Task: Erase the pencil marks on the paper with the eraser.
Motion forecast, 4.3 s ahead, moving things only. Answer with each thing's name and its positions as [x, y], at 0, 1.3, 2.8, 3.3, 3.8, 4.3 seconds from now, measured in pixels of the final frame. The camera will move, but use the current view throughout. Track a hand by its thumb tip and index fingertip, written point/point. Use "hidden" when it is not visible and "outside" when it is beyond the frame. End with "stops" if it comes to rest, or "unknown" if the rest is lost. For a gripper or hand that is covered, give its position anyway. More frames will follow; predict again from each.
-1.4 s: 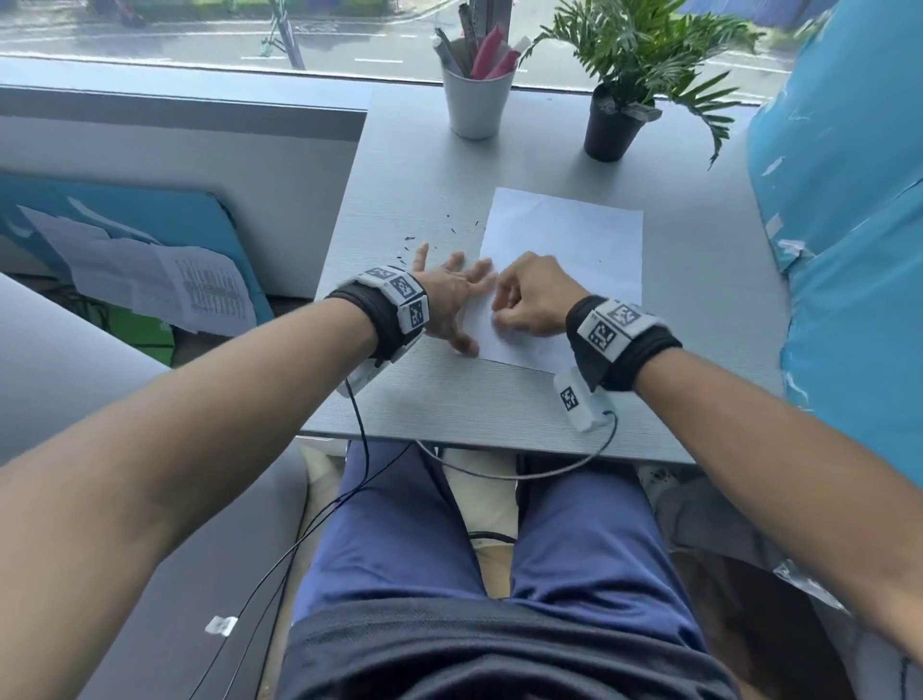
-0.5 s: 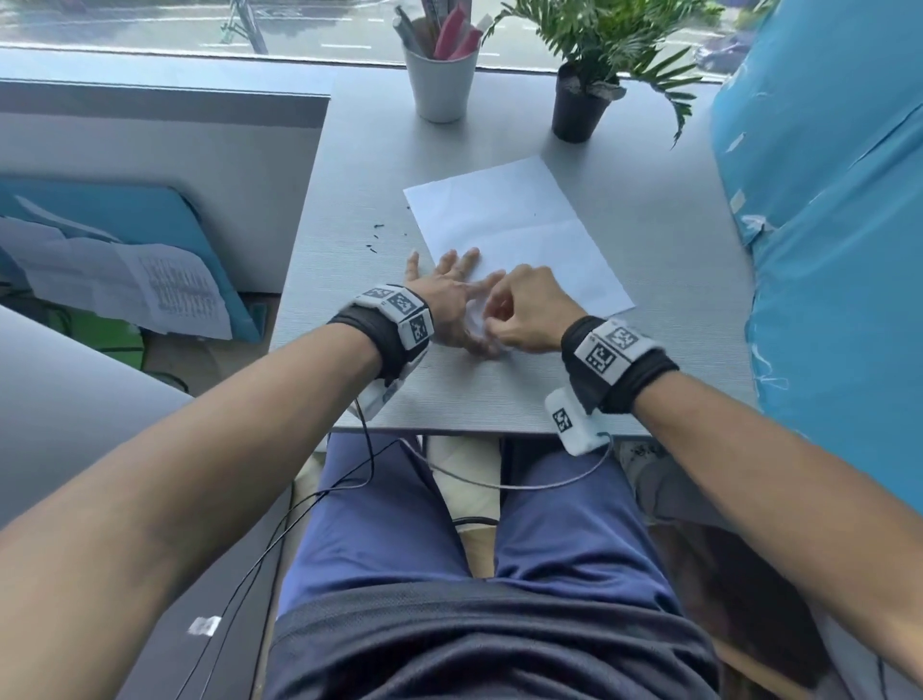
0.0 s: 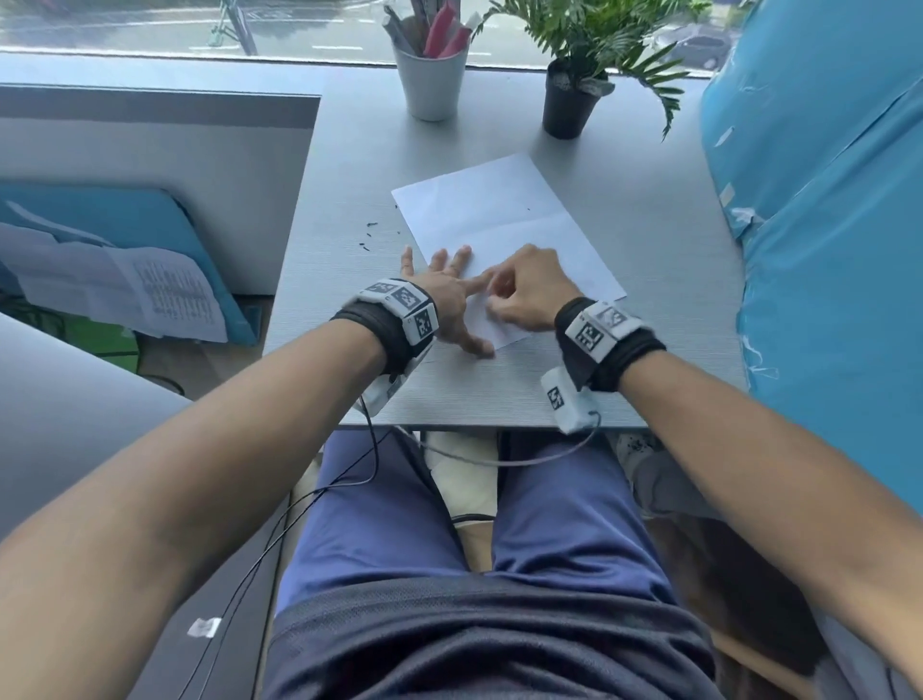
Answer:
left hand: [492, 356]/[495, 268] [493, 368]/[521, 279] [487, 377]/[525, 267] [487, 379]/[528, 269] stops
right hand: [495, 304]/[493, 306] [507, 313]/[502, 317] [506, 340]/[506, 340] [549, 292]/[548, 294] [515, 326]/[518, 329] [513, 343]/[513, 339]

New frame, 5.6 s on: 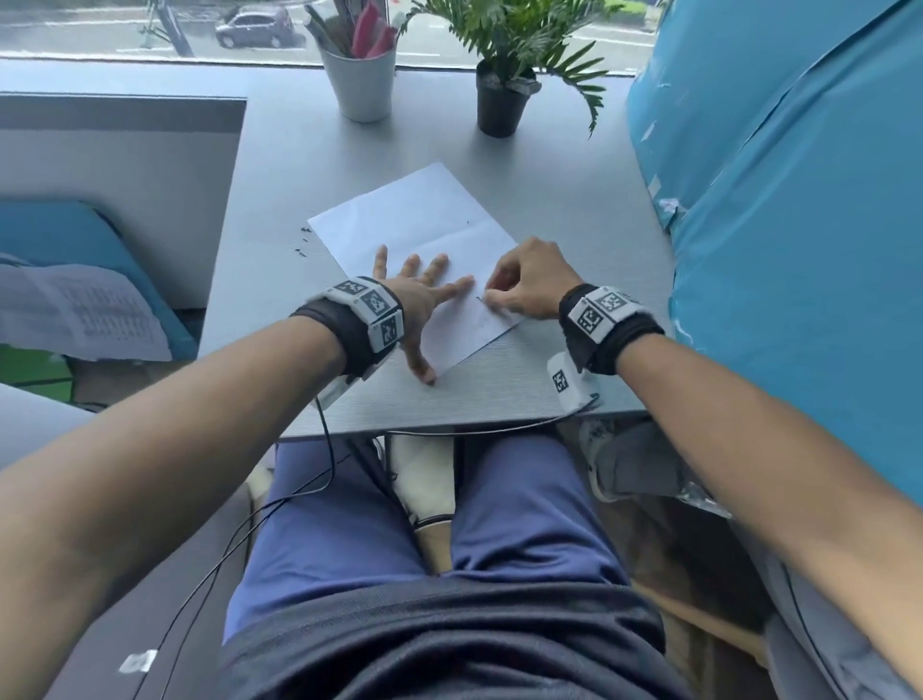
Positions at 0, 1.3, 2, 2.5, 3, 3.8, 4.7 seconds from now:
right hand: [485, 301]/[488, 299] [462, 315]/[459, 317] [471, 323]/[470, 322] [491, 297]/[492, 298] [483, 308]/[483, 310] [489, 303]/[490, 305] [494, 303]/[496, 302]

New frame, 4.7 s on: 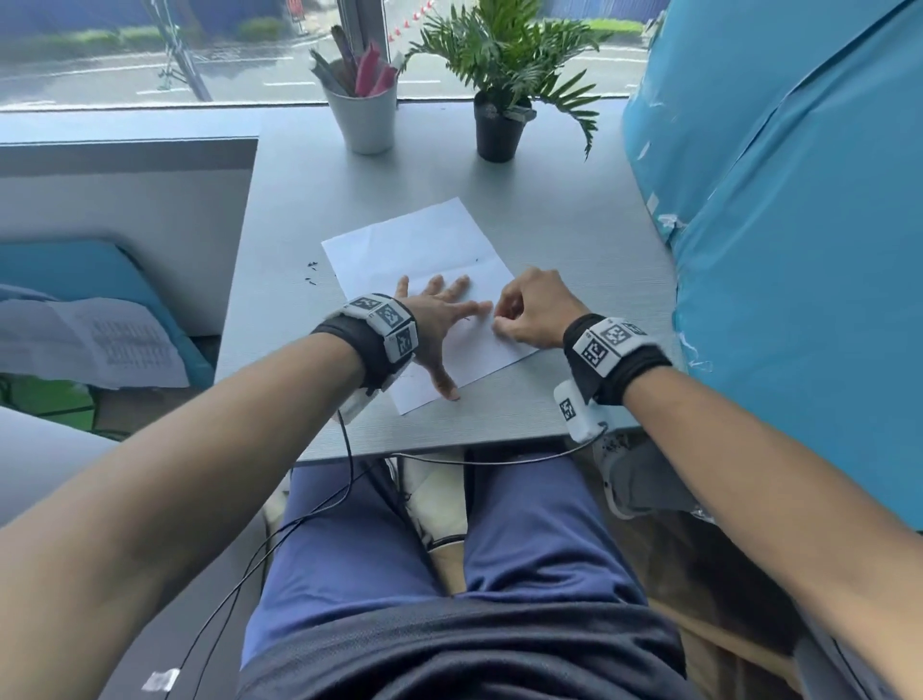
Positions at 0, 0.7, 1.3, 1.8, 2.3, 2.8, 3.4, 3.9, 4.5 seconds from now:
white sheet of paper: [433, 296] [432, 298] [432, 298] [432, 298] [432, 298] [432, 298] [400, 332] stops
left hand: [452, 402]/[486, 301] [446, 405]/[496, 306] [448, 405]/[496, 300] [447, 404]/[498, 300] [446, 403]/[497, 299] [453, 403]/[499, 297] [481, 387]/[472, 300] [475, 403]/[490, 299] [477, 403]/[490, 300]
right hand: [497, 323]/[499, 322] [471, 354]/[475, 352] [485, 338]/[493, 338] [460, 379]/[472, 376] [490, 346]/[502, 356] [515, 319]/[527, 329] [499, 324]/[506, 325] [505, 305]/[511, 307] [500, 327]/[508, 328]

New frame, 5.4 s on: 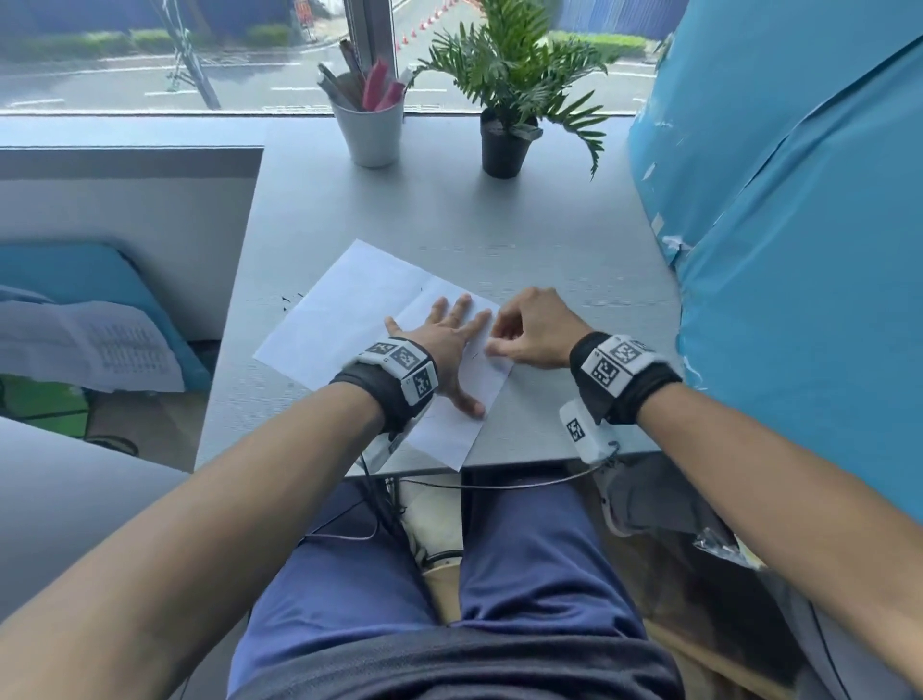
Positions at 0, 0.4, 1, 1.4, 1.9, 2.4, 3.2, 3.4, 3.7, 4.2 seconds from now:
left hand: [481, 421]/[485, 310] [481, 422]/[481, 309] [482, 422]/[482, 309] [483, 420]/[483, 308] [484, 422]/[492, 314] [489, 424]/[501, 342] [457, 375]/[473, 314] [432, 316]/[424, 254] [441, 370]/[459, 322] [436, 371]/[434, 276]
right hand: [491, 346]/[500, 345] [491, 350]/[498, 349] [498, 327]/[504, 325] [495, 332]/[506, 331] [519, 297]/[529, 298] [515, 339]/[521, 336] [513, 343]/[517, 336] [514, 341]/[519, 337] [514, 343]/[517, 339] [438, 294]/[445, 292]

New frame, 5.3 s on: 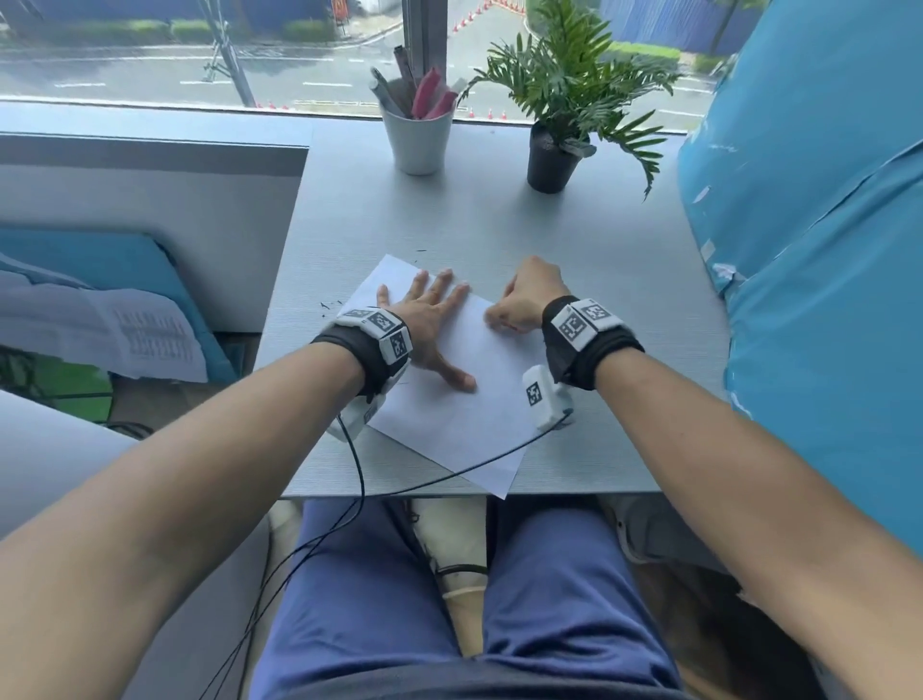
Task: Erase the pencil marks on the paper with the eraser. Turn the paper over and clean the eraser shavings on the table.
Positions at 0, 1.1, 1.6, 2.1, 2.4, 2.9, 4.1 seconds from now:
white sheet of paper: [437, 372] [437, 372] [460, 396] [457, 396] [438, 382] [353, 317] [600, 321]
left hand: [475, 390]/[462, 283] [432, 303]/[431, 249] [386, 353]/[334, 337] [393, 367]/[338, 334] [354, 330]/[325, 315] [273, 209]/[290, 196] [541, 334]/[496, 306]
right hand: [490, 323]/[502, 319] [516, 354]/[522, 353] [529, 356]/[532, 352] [519, 359]/[523, 357] [504, 357]/[511, 355] [511, 318]/[525, 314] [633, 300]/[640, 297]

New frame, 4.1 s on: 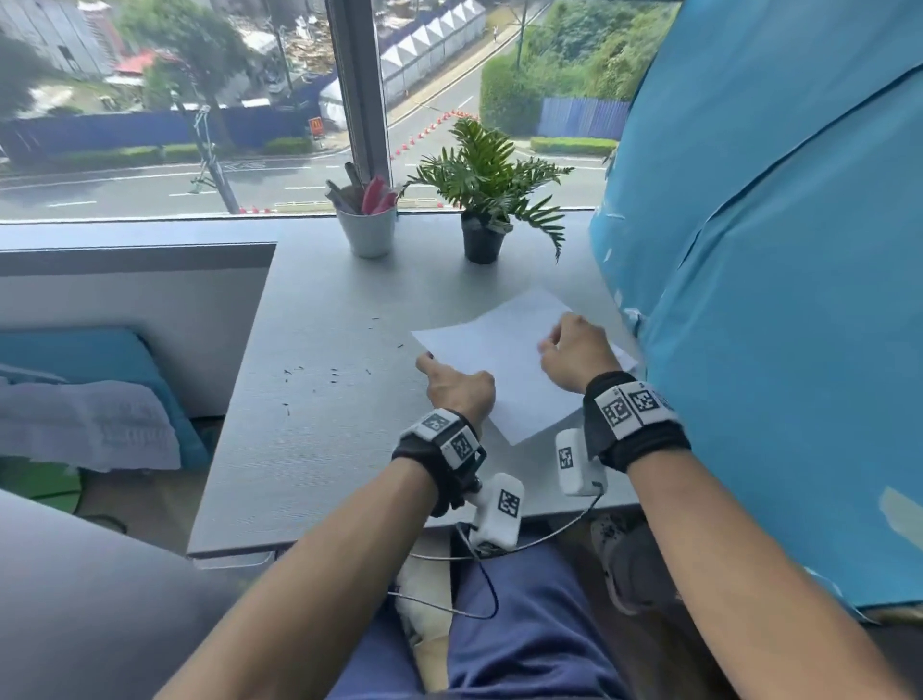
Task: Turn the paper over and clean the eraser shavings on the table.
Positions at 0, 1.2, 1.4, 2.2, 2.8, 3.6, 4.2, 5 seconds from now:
white sheet of paper: [522, 361] [551, 372] stops
left hand: [475, 376]/[436, 357] [515, 414]/[515, 366] [463, 403]/[460, 358] [427, 377]/[407, 337] [473, 372]/[462, 333] [428, 347]/[407, 310] [442, 396]/[438, 351] [428, 431]/[438, 378]
right hand: [547, 341]/[555, 338] [546, 460]/[557, 423] stops

